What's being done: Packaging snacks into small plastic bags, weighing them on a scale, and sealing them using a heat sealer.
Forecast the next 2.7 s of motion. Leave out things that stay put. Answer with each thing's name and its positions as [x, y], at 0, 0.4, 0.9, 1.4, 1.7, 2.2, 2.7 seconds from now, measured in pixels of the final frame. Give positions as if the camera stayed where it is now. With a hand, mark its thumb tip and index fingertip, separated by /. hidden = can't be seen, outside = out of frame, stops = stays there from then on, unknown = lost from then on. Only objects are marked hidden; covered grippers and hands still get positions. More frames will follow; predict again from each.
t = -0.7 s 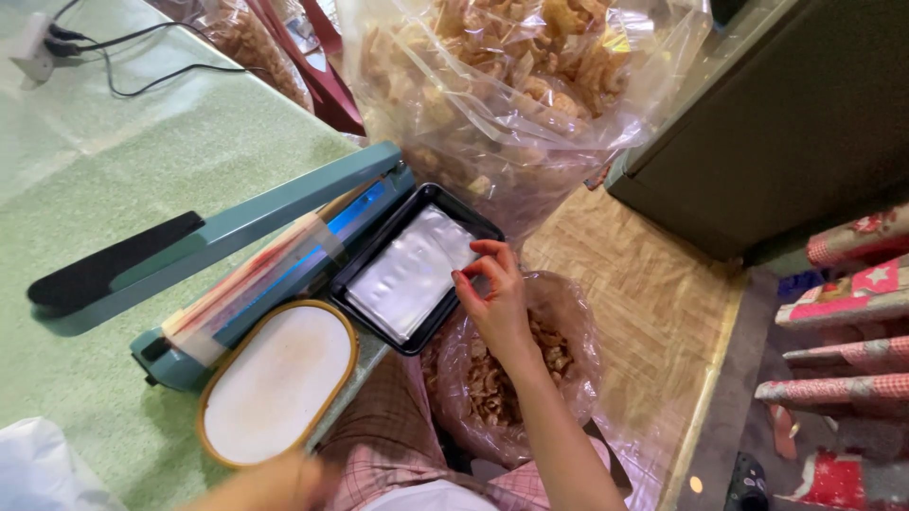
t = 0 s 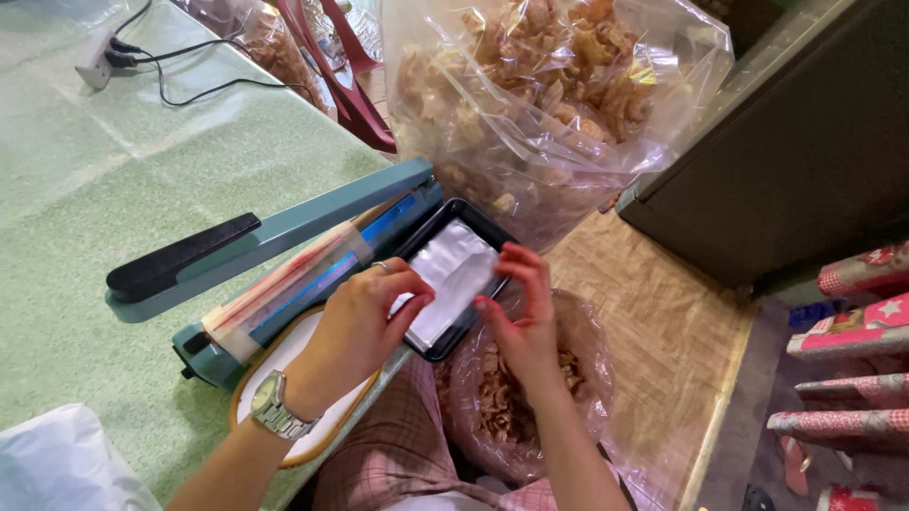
small clear plastic bag: [450, 281] [464, 350] [504, 364] [522, 363] [508, 348] [522, 371] [496, 452]
left hand: [430, 302]/[424, 306] [427, 315]/[433, 305] [445, 305]/[449, 307] [478, 329]/[480, 325] [486, 331]/[481, 342] [492, 388]/[495, 372] [494, 423]/[480, 433]
right hand: [471, 297]/[489, 266] [490, 322]/[487, 317] [524, 309]/[521, 331] [548, 330]/[556, 344] [555, 351]/[562, 362] [557, 348]/[558, 344] [546, 388]/[542, 377]

